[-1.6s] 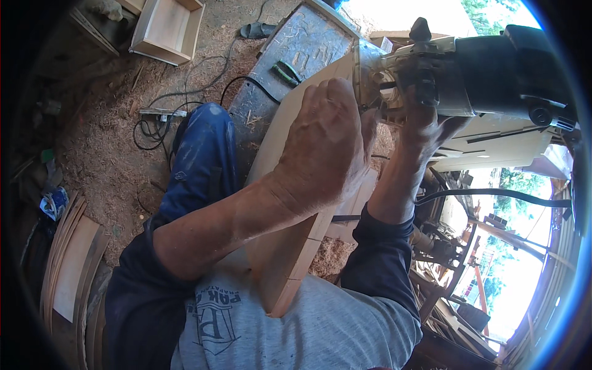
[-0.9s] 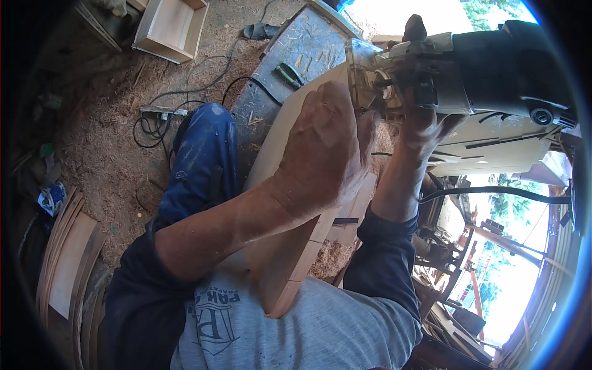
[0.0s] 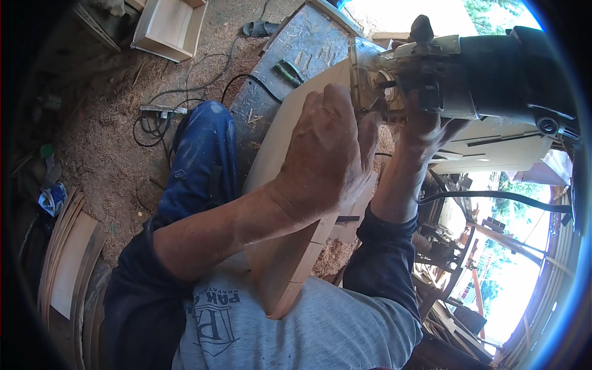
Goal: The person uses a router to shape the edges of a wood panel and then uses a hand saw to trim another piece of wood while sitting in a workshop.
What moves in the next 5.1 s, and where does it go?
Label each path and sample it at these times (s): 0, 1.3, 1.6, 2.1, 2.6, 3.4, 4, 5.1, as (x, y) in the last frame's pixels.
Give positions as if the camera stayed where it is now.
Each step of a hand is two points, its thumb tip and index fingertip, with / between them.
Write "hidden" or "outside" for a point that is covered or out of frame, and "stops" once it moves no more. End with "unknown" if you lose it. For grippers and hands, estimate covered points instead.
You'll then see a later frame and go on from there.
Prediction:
corded handheld trim router: (472, 79) (472, 87) (468, 82) (474, 94) (472, 94) (512, 137) (480, 106) (460, 80)
light wooden door panel: (291, 236) (291, 236) (289, 237) (289, 234) (286, 235) (313, 210) (296, 224) (284, 239)
left hand: (377, 120)/(350, 112) (371, 131)/(348, 119) (369, 129)/(344, 115) (370, 131)/(349, 120) (370, 127)/(347, 114) (380, 141)/(338, 119) (378, 134)/(340, 125) (372, 131)/(336, 125)
right hand: (410, 81)/(443, 59) (420, 96)/(449, 71) (416, 88)/(434, 64) (415, 94)/(431, 76) (401, 90)/(417, 75) (514, 146)/(508, 118) (401, 116)/(431, 99) (403, 88)/(404, 67)

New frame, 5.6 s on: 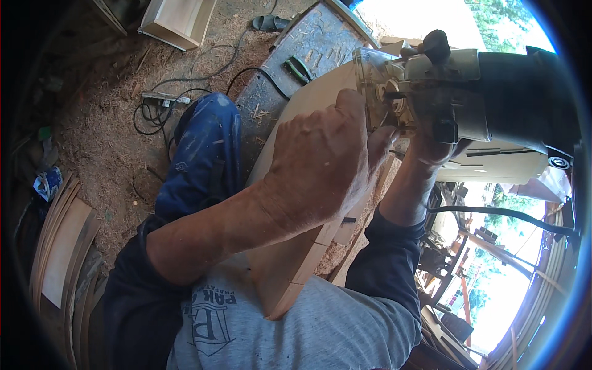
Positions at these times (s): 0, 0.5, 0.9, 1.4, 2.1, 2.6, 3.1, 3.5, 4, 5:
corded handheld trim router: (476, 95) (480, 107) (480, 90) (483, 104) (482, 110) (480, 103) (483, 106) (486, 115) (485, 122) (494, 194)
light wooden door panel: (293, 240) (294, 238) (293, 238) (298, 237) (300, 240) (296, 242) (296, 244) (298, 243) (300, 240) (334, 188)
left hand: (385, 137)/(350, 126) (384, 138)/(356, 117) (384, 133)/(350, 122) (381, 138)/(359, 109) (382, 140)/(354, 125) (381, 140)/(350, 130) (384, 140)/(352, 131) (378, 144)/(356, 122) (383, 148)/(358, 130) (387, 132)/(374, 102)
right hand: (423, 103)/(421, 82) (425, 109)/(420, 84) (423, 90)/(444, 72) (426, 103)/(437, 81) (429, 110)/(451, 88) (433, 102)/(461, 81) (432, 113)/(466, 91) (433, 118)/(471, 98) (436, 123)/(474, 104) (464, 188)/(490, 177)

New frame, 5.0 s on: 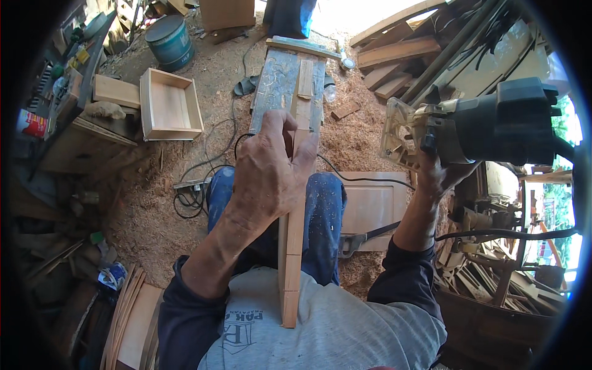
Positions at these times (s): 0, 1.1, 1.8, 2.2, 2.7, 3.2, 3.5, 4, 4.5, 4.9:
corded handheld trim router: (476, 128) (494, 168) (485, 189) (493, 235) (488, 266) (488, 257) (481, 232) (476, 195) (479, 164) (432, 82)
light wooden door panel: (296, 208) (300, 209) (327, 242) (313, 236) (293, 188) (214, 132) (220, 191) (232, 232) (267, 233) (270, 215)
left hand: (318, 143)/(296, 127) (275, 227)/(290, 211) (317, 331)/(287, 279) (288, 286)/(317, 274) (256, 139)/(257, 135) (185, 85)/(185, 60) (204, 133)/(189, 121) (203, 198)/(187, 179) (278, 201)/(254, 183) (305, 180)/(272, 150)
right hand: (429, 145)/(469, 113) (442, 189)/(490, 168) (427, 217)/(487, 190) (446, 234)/(497, 220) (444, 270)/(484, 262) (470, 254)/(489, 248) (457, 235)/(481, 214) (438, 197)/(483, 184) (440, 173)/(477, 150) (363, 120)/(426, 79)

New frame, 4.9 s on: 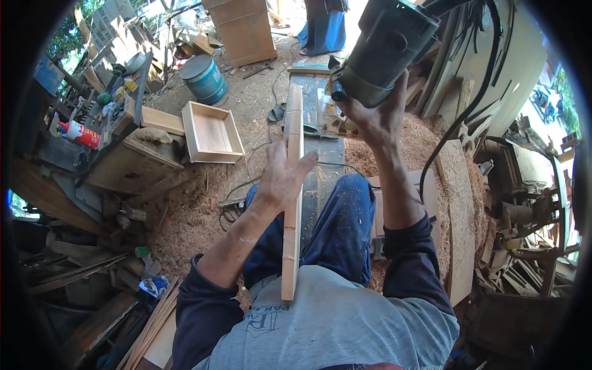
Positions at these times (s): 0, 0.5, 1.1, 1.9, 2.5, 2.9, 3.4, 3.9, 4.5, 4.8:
corded handheld trim router: (379, 55) (315, 53) (303, 51) (313, 52) (318, 52) (315, 48) (307, 53) (305, 56) stops
light wooden door panel: (293, 190) (292, 208) (296, 215) (299, 219) (298, 222) stops
left hand: (315, 154)/(293, 142) (302, 124)/(304, 138) (310, 131)/(308, 127) (316, 134)/(305, 135) (312, 137)/(309, 123) (317, 146)/(316, 125) (312, 136)/(310, 123) (313, 134)/(301, 137) (310, 139)/(306, 130) (311, 137)/(301, 141)
right hand: (337, 94)/(380, 56) (282, 99)/(321, 52) (277, 96)/(311, 44) (291, 98)/(312, 49) (302, 96)/(306, 66) (303, 95)/(299, 78) (287, 102)/(309, 50) (283, 101)/(309, 51) (294, 100)/(296, 72) (283, 104)/(308, 52)

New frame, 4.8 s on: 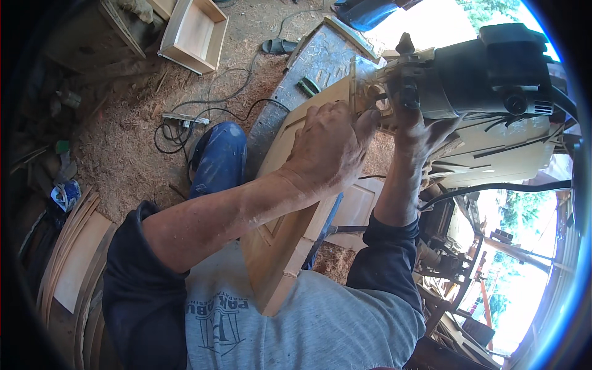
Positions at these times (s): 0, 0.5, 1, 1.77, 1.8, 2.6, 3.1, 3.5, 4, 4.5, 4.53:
corded handheld trim router: (455, 80) (460, 88) (452, 76) (462, 96) (461, 96) (455, 86) (461, 99) (458, 94) (453, 89) (460, 103) (461, 103)
light wooden door panel: (292, 215) (293, 221) (291, 221) (293, 225) (293, 225) (293, 228) (293, 230) (293, 231) (290, 234) stops
left hand: (371, 135)/(344, 122) (347, 134)/(368, 108) (354, 135)/(372, 106) (359, 139)/(371, 115) (357, 139)/(377, 114) (353, 138)/(371, 112) (376, 146)/(347, 131) (375, 139)/(353, 127) (370, 142)/(352, 129) (371, 154)/(346, 134) (372, 154)/(347, 134)
right hand: (397, 95)/(446, 68) (402, 99)/(439, 75) (392, 94)/(412, 66) (406, 107)/(446, 81) (407, 108)/(446, 81) (394, 100)/(425, 73) (399, 111)/(445, 83) (401, 106)/(433, 78) (399, 105)/(412, 79) (400, 114)/(442, 94) (400, 113)/(439, 93)

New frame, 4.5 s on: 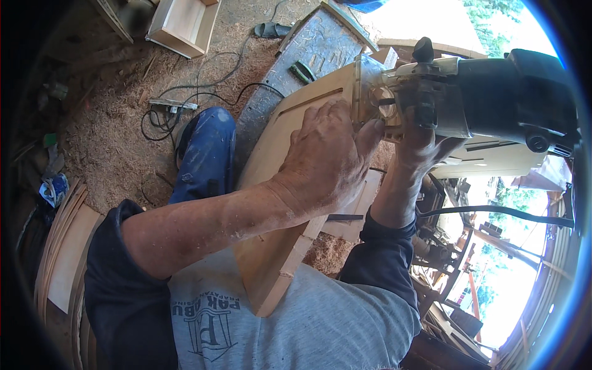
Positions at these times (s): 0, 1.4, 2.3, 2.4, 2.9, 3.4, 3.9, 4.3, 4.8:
corded handheld trim router: (469, 98) (468, 103) (466, 97) (475, 113) (485, 132) (394, 122) (385, 164) (376, 141) (418, 111)
light wooden door panel: (282, 231) (282, 236) (283, 236) (284, 236) (285, 223) (314, 189) (314, 189) (314, 189) (294, 156)
left hand: (372, 144)/(344, 122) (370, 152)/(369, 124) (372, 150)/(350, 124) (383, 153)/(351, 119) (382, 146)/(331, 100) (429, 177)/(460, 110) (416, 171)/(394, 149) (376, 167)/(385, 106) (305, 126)/(331, 60)
right hand: (404, 103)/(446, 85) (402, 103)/(428, 82) (408, 104)/(419, 79) (481, 148)/(469, 103) (499, 153)/(493, 112) (377, 148)/(438, 139) (351, 171)/(401, 156) (362, 165)/(410, 156) (399, 108)/(405, 108)

